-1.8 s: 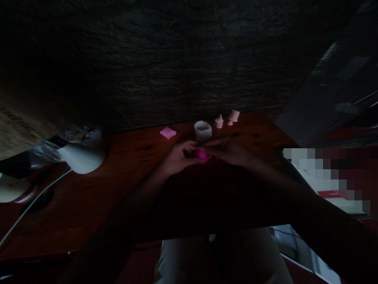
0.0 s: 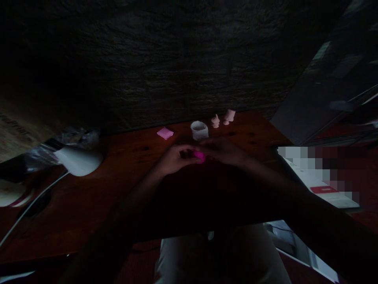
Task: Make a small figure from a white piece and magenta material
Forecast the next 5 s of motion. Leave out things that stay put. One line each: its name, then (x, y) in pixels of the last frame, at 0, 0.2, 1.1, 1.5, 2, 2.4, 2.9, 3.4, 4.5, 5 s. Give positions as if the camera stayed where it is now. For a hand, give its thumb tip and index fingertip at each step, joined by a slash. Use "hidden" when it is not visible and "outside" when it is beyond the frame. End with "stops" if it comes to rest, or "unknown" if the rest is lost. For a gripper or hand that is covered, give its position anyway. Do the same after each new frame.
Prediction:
left hand: (201, 161)/(200, 153) (202, 161)/(197, 156) (201, 160)/(199, 145) (202, 159)/(201, 145) (204, 161)/(201, 153) (203, 159)/(202, 152) (201, 156)/(203, 152) (194, 154)/(192, 146) (200, 158)/(195, 147) (199, 159)/(197, 145)
right hand: (194, 148)/(196, 154) (193, 153)/(193, 153) (197, 155)/(192, 153) (203, 144)/(198, 145) (200, 155)/(196, 154) (204, 157)/(198, 153) (204, 154)/(201, 151) (202, 159)/(194, 148) (195, 152)/(190, 145) (194, 153)/(189, 147)

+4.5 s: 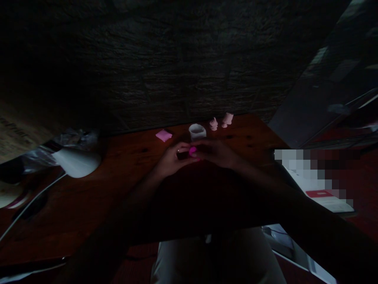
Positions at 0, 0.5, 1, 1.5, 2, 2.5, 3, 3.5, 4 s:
left hand: (198, 161)/(194, 149) (197, 162)/(195, 148) (196, 160)/(195, 148) (201, 162)/(195, 139) (199, 160)/(196, 143) (202, 162)/(198, 147) (203, 163)/(201, 150) (200, 162)/(199, 145) (199, 162)/(200, 154)
right hand: (193, 155)/(189, 148) (192, 156)/(187, 149) (190, 156)/(187, 152) (193, 157)/(190, 153) (195, 156)/(192, 152) (196, 155)/(190, 151) (193, 156)/(191, 151) (201, 161)/(193, 152) (201, 163)/(196, 154)

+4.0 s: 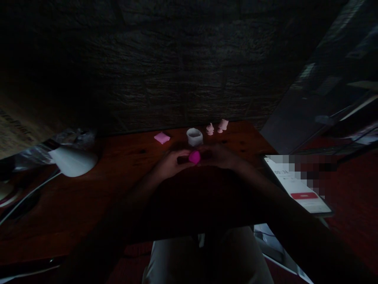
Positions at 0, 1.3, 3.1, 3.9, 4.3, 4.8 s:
magenta cone-shaped piece: (194, 157) (194, 157) (194, 128) (184, 133) (189, 133) (194, 134)
right hand: (197, 165)/(192, 156) (196, 166)/(190, 158) (191, 133)/(192, 127) (210, 117)/(207, 119) (201, 129)/(198, 127) (193, 138)/(192, 131)

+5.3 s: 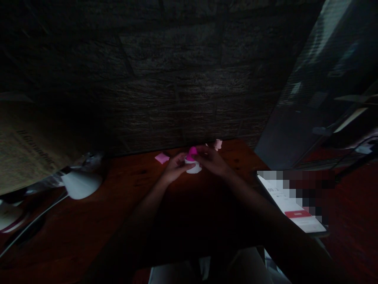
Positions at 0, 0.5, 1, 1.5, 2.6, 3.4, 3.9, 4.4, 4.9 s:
magenta cone-shaped piece: (192, 153) (196, 153) (198, 148) (198, 151) (192, 158) (192, 159) (192, 159) (192, 158) (189, 150)
left hand: (195, 166)/(192, 157) (195, 167)/(196, 157) (196, 166)/(195, 157) (198, 178)/(199, 157) (199, 172)/(198, 155) (201, 169)/(198, 153) (200, 170)/(199, 156) (199, 169)/(196, 156) (191, 160)/(193, 155)
right hand: (191, 157)/(190, 152) (195, 153)/(194, 152) (199, 146)/(198, 149) (197, 150)/(197, 150) (193, 161)/(190, 156) (192, 161)/(190, 156) (193, 160)/(191, 157) (193, 160)/(191, 156) (195, 148)/(193, 153)

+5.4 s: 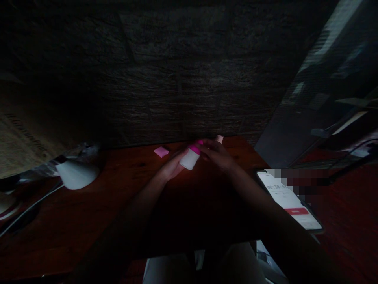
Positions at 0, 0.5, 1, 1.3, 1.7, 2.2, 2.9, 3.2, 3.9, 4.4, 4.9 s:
left hand: (190, 149)/(194, 147) (195, 154)/(195, 149) (192, 151)/(193, 148) (190, 148)/(192, 146) (190, 149)/(191, 145) (189, 149)/(190, 147) (201, 159)/(197, 151) (203, 162)/(198, 152) (206, 167)/(200, 153) (200, 162)/(191, 149) (202, 160)/(195, 147)
right hand: (195, 144)/(194, 144) (194, 144)/(196, 146) (193, 145)/(196, 146) (192, 145)/(196, 146) (191, 147)/(195, 147) (190, 149)/(193, 147) (190, 148)/(194, 151) (197, 139)/(201, 152) (197, 139)/(199, 152) (193, 144)/(197, 152) (192, 144)/(196, 150)

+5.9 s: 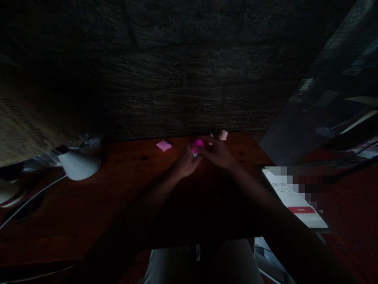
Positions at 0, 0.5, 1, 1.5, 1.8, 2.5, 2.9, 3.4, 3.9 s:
left hand: (201, 154)/(198, 147) (200, 156)/(200, 146) (199, 154)/(200, 147) (196, 153)/(195, 147) (195, 150)/(190, 147) (193, 149)/(194, 149) (203, 154)/(201, 147) (198, 151)/(196, 146) (197, 150)/(193, 139)
right hand: (194, 148)/(194, 143) (196, 146)/(196, 142) (196, 144)/(197, 141) (196, 143)/(196, 142) (196, 143)/(198, 142) (193, 144)/(198, 142) (194, 143)/(200, 142) (204, 142)/(198, 142) (198, 151)/(198, 152)

